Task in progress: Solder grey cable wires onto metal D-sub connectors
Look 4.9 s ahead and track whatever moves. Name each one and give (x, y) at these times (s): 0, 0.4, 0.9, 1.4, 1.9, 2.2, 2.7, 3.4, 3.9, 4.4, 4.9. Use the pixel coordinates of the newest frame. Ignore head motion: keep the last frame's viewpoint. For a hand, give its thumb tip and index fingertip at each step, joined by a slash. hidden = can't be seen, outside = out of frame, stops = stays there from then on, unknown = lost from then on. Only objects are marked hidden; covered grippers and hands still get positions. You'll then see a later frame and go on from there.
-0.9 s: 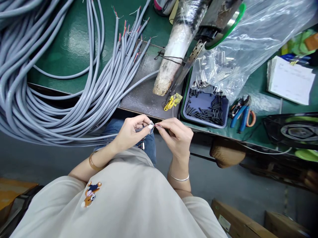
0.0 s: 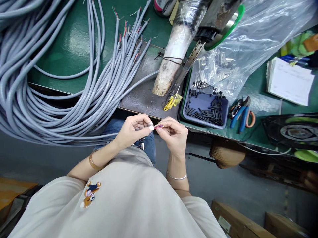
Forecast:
left hand: (156, 130)/(150, 129) (151, 131)/(149, 134) (156, 132)/(153, 134) (156, 132)/(151, 135) (156, 128)/(149, 130) (154, 126)/(146, 127) (157, 127)/(150, 128) (157, 129)/(148, 129) (157, 134)/(150, 136) (157, 138)/(160, 142) (152, 145)/(156, 148)
right hand: (155, 127)/(154, 129) (154, 128)/(154, 129) (154, 126)/(155, 129) (168, 121)/(166, 131) (159, 122)/(157, 127) (158, 129)/(158, 125) (181, 121)/(174, 121) (160, 125)/(157, 122) (173, 124)/(169, 126) (185, 130)/(178, 124) (175, 132)/(178, 133)

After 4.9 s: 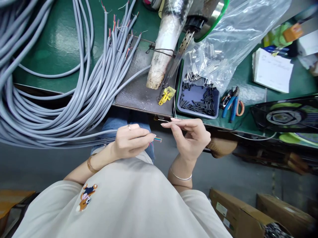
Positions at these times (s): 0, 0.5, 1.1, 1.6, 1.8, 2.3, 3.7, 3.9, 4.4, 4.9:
grey cable with coloured wire ends: (105, 132) (92, 150) (86, 149) (100, 142) (100, 141) (106, 138) (104, 136) (106, 134) (108, 130) (108, 129)
metal D-sub connector: hidden hidden hidden (205, 103) (193, 105) (163, 128) (161, 106) (160, 105) (161, 103) (162, 102)
left hand: (149, 139)/(154, 142) (151, 133)/(144, 134) (139, 125)/(133, 126) (154, 119)/(147, 121) (152, 116)/(147, 118) (163, 136)/(157, 136) (158, 113)/(151, 116) (157, 111)/(149, 114) (158, 107)/(150, 110) (158, 105)/(151, 109)
right hand: (171, 125)/(174, 125) (207, 95)/(207, 97) (199, 81)/(201, 84) (216, 97)/(220, 103) (202, 106)/(205, 111) (160, 126)/(168, 126) (165, 114)/(165, 116) (165, 113)/(167, 118) (165, 111)/(167, 116) (164, 110)/(164, 115)

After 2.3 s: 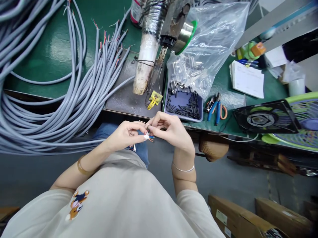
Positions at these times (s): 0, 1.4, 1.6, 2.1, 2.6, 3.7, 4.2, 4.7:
grey cable with coloured wire ends: (94, 141) (93, 140) (95, 137) (97, 133) (97, 132) (96, 136) (99, 133) (100, 131)
metal D-sub connector: (150, 131) (148, 110) (147, 109) (148, 108) (149, 107) (145, 108) (147, 106) (147, 105)
left hand: (150, 138)/(146, 139) (144, 117)/(139, 120) (144, 114)/(137, 118) (145, 111)/(138, 114) (145, 109)/(139, 113) (145, 114)/(138, 114) (143, 111)/(136, 111) (142, 110)/(136, 110)
right hand: (146, 128)/(155, 129) (152, 118)/(153, 120) (152, 117)/(154, 122) (152, 114)/(154, 119) (151, 114)/(151, 118) (150, 112)/(152, 115) stops

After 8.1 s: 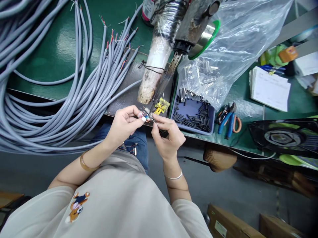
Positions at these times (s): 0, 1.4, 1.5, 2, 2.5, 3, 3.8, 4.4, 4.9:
grey cable with coloured wire ends: (94, 143) (93, 143) (92, 144) (81, 152) (78, 152) (78, 154) (96, 142) (95, 143) (99, 142)
metal D-sub connector: (149, 116) (148, 114) (150, 116) (150, 121) (147, 122) (145, 124) (149, 112) stops
left hand: (148, 120)/(140, 120) (149, 118)/(140, 118) (150, 121)/(141, 119) (148, 124)/(138, 124) (146, 129)/(140, 130) (144, 129)/(137, 131) (149, 116)/(140, 117) stops
right hand: (153, 124)/(153, 127) (150, 124)/(150, 128) (154, 124)/(153, 126) (160, 128)/(162, 128) (152, 128)/(152, 131) (150, 130)/(150, 134) (152, 121)/(153, 125) (152, 122)/(151, 126) (150, 122)/(149, 125)

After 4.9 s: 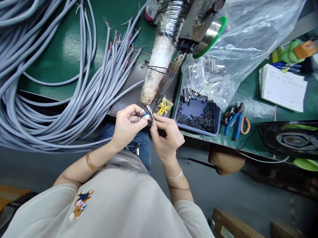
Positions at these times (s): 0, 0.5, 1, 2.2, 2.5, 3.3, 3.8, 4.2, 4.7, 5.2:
grey cable with coloured wire ends: (101, 141) (104, 138) (102, 140) (97, 145) (94, 147) (94, 145) (99, 139) stops
metal D-sub connector: (150, 112) (152, 110) (150, 112) (153, 125) (152, 130) (147, 116) (152, 113) (153, 111) (152, 111) (151, 114)
left hand: (152, 118)/(144, 117) (152, 115)/(145, 114) (151, 119)/(144, 117) (145, 132)/(147, 134) (150, 135)/(146, 136) (148, 123)/(140, 122) (149, 119)/(142, 118) (150, 118)/(144, 117) (150, 117)/(144, 117) (148, 122)/(144, 122)
right hand: (153, 122)/(151, 125) (154, 119)/(153, 122) (152, 123)/(152, 127) (169, 133)/(167, 126) (156, 129)/(151, 124) (169, 130)/(172, 125) (156, 123)/(156, 128) (156, 122)/(156, 125) (155, 121)/(153, 123) (155, 125)/(155, 127)

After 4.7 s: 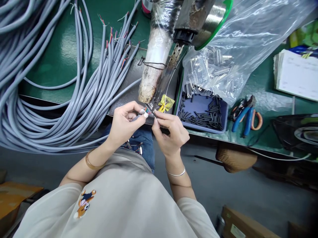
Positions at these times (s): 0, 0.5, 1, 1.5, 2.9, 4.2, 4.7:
grey cable with coloured wire ends: (99, 139) (99, 141) (98, 145) (78, 159) (96, 152) stops
metal D-sub connector: (151, 110) (151, 114) (157, 128) (149, 131) (149, 123) (149, 123) (151, 127)
small black heat-shrink sleeve: hidden hidden hidden hidden (199, 108) (152, 136) hidden
left hand: (149, 117)/(143, 117) (148, 122)/(144, 121) (146, 138)/(147, 130) (135, 137)/(136, 135) (143, 132)/(144, 133) (139, 135)/(144, 129) (143, 138)/(146, 139)
right hand: (155, 120)/(153, 123) (155, 124)/(155, 127) (160, 126)/(162, 128) (148, 140)/(150, 139) (194, 110)/(197, 113) (151, 135)/(151, 134) (155, 132)/(157, 126)

